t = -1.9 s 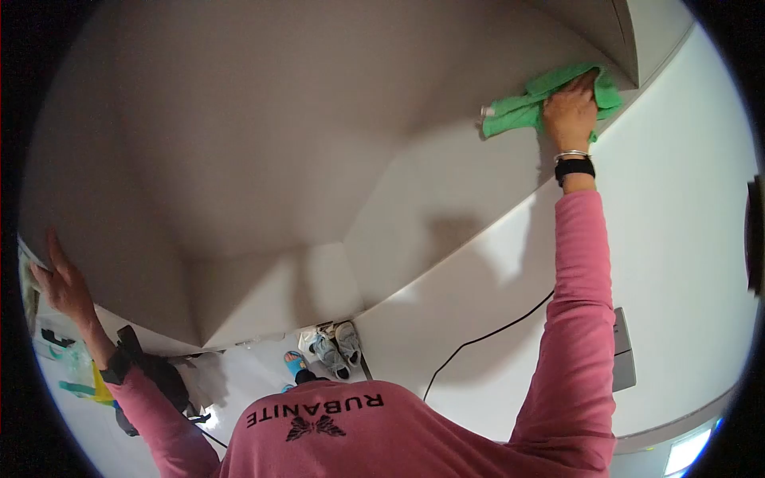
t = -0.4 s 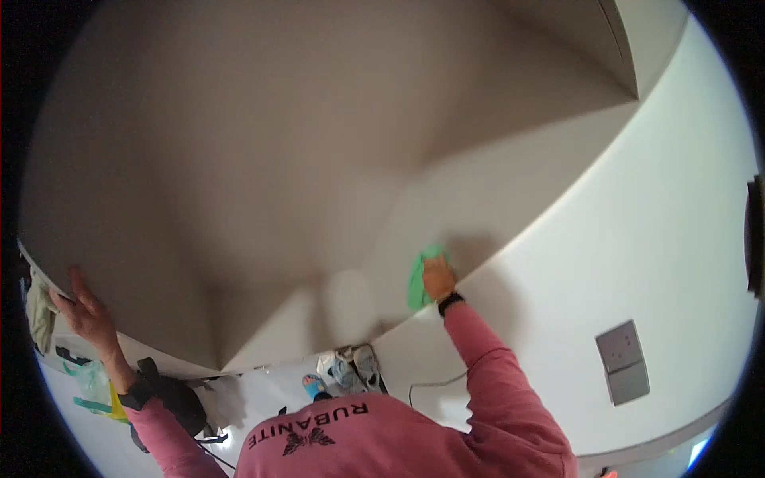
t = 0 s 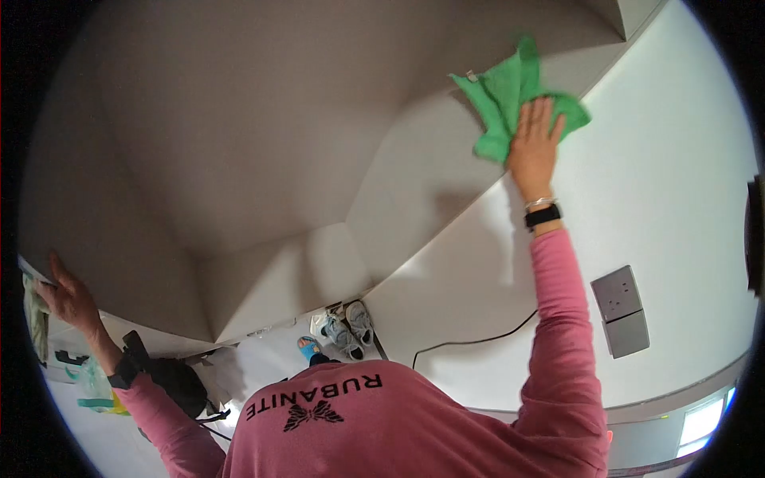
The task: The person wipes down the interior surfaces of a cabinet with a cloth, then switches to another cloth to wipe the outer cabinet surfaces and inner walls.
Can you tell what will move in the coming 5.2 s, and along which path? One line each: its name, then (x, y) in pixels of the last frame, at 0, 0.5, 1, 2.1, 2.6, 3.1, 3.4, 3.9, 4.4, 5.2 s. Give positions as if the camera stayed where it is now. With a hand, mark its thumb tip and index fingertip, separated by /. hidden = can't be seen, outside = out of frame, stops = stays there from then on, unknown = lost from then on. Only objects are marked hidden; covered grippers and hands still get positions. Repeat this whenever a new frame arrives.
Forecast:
green cleaning cloth: (514, 100) (484, 183) (523, 154) (406, 233) (419, 65) (396, 122) (367, 201) (353, 252) (345, 256) (344, 266)
left hand: (56, 261)/(49, 251) (56, 259)/(50, 243) (55, 258)/(49, 244) (298, 440)/(295, 438) (292, 408)/(302, 405) (337, 388)/(322, 393) (342, 399)/(327, 407) (342, 396)/(329, 410) (350, 401)/(334, 408) (344, 398)/(329, 404)
right hand: (518, 134)/(523, 106) (494, 188)/(506, 165) (522, 144)/(550, 125) (406, 230)/(399, 217) (423, 87)/(420, 73) (390, 143)/(392, 137) (370, 210)/(369, 193) (349, 258)/(351, 251) (335, 263)/(344, 249) (335, 274)/(342, 259)

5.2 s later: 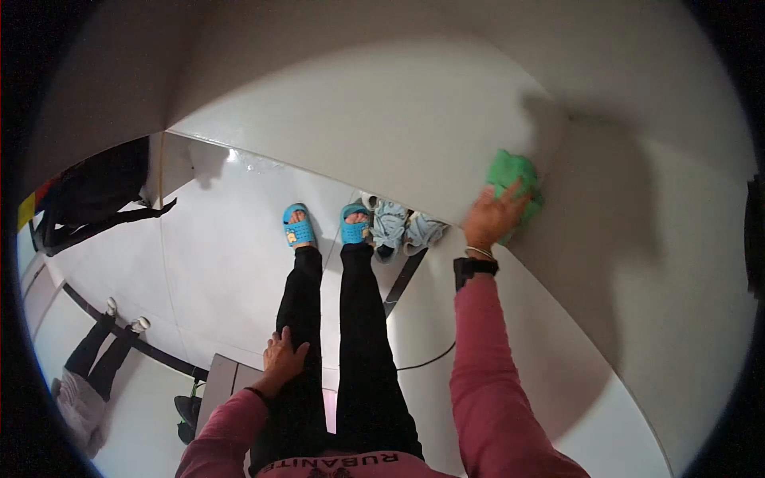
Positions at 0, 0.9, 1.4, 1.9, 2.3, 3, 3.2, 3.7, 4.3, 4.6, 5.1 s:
green cleaning cloth: (512, 186) (240, 33) (462, 196) (298, 146) (219, 114) (230, 22) (205, 78) (350, 160) (434, 59) outside (222, 36)
left hand: (307, 343)/(284, 325) (301, 339)/(281, 325) (301, 340)/(280, 325) (299, 341)/(280, 329) (298, 338)/(280, 329) (298, 339)/(282, 328) (296, 336)/(279, 326) stops
right hand: (485, 179)/(519, 172) (217, 52)/(224, 21) (425, 202)/(444, 176) (271, 171)/(271, 135) (238, 74)/(244, 93) (203, 37)/(212, 11) (190, 109)/(179, 91) (370, 169)/(377, 151) (392, 45)/(431, 34) (283, 3)/outside (220, 60)/(200, 45)

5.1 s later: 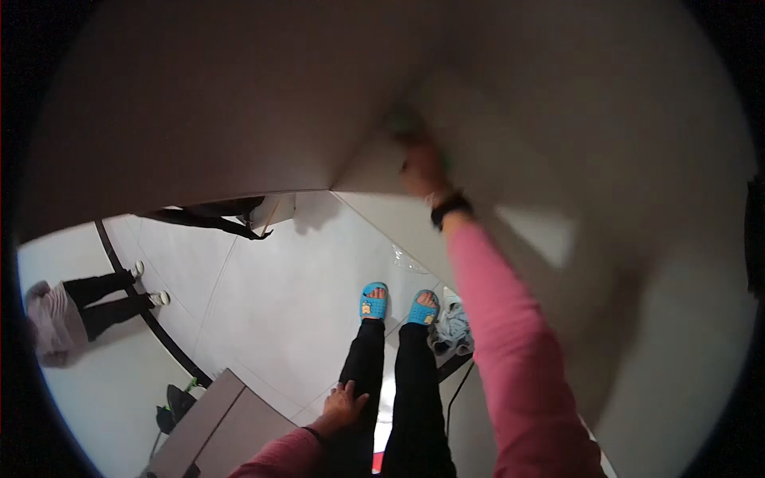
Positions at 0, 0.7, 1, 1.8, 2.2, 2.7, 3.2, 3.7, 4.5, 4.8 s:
green cleaning cloth: (415, 137) (485, 405) outside hidden hidden hidden hidden hidden hidden hidden
left hand: (367, 393)/(351, 380) (265, 351)/(260, 323) unknown
right hand: (406, 159)/(392, 133) (495, 407)/(491, 395) outside unknown

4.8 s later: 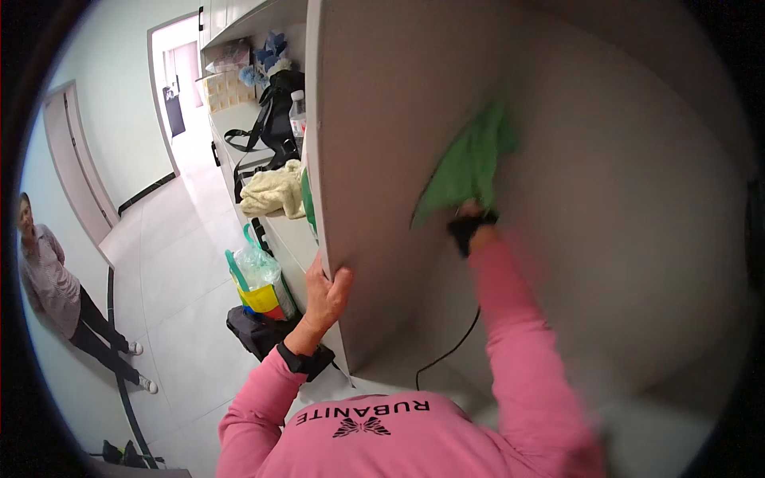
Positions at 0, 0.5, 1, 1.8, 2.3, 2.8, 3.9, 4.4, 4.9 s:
green cleaning cloth: (470, 163) (425, 258) (340, 279) (419, 163) (403, 117) (482, 120) (500, 247) (740, 258) (704, 185)
left hand: (350, 264)/(344, 244) (339, 270)/(343, 245) (326, 259)/(328, 244) (293, 253)/(326, 232) (322, 262)/(346, 244) (359, 274)/(358, 258) (355, 280)/(352, 250) (355, 276)/(355, 260) (358, 273)/(359, 265)
right hand: (439, 166)/(460, 133) (374, 264)/(382, 230) (336, 285)/(323, 260) (385, 167)/(404, 140) (390, 87)/(430, 32) (442, 138)/(465, 107) (500, 245)/(499, 202) unknown

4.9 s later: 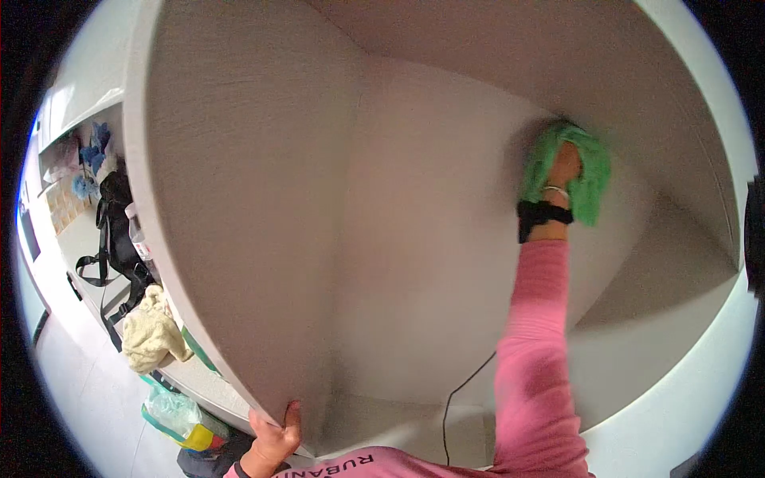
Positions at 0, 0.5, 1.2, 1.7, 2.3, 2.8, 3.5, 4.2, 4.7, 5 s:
green cleaning cloth: (568, 167) (384, 171) (589, 263) (475, 137) (522, 186) (359, 141) (278, 318) (346, 182) (367, 314) (464, 283)
left hand: (294, 403)/(290, 395) (293, 409)/(268, 383) (291, 404)/(276, 385) (291, 404)/(268, 384) stops
right hand: (552, 137)/(558, 140) (364, 183)/(374, 181) (563, 244)/(573, 234) (446, 127)/(453, 126) (499, 166)/(526, 159) (302, 98)/(328, 59) (282, 331)/(281, 313) (296, 176)/(301, 155) (377, 334)/(378, 323) (485, 269)/(478, 272)

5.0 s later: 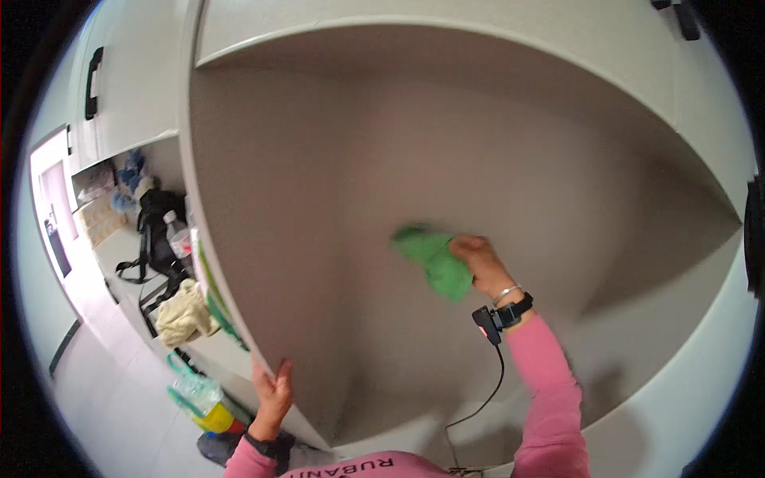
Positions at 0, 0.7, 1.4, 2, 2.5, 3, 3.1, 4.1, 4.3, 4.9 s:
green cleaning cloth: (435, 258) (590, 175) (499, 121) (431, 217) (571, 266) (456, 292) (478, 292) (624, 208) (618, 247) (501, 212)
left hand: (284, 362)/(272, 347) (280, 365)/(267, 346) (285, 363)/(279, 350) (284, 360)/(274, 348) (279, 358)/(270, 348) (272, 361)/(261, 349) (269, 361)/(258, 349) (256, 359)/(238, 347) (257, 368)/(246, 355) (286, 361)/(272, 348)
right hand: (453, 244)/(448, 248) (589, 174)/(605, 152) (468, 112)/(498, 97) (444, 243)/(423, 234) (557, 278)/(564, 259) (463, 304)/(449, 294) (486, 305)/(477, 293) (605, 216)/(619, 199) (593, 259)/(603, 250) (478, 225)/(488, 204)

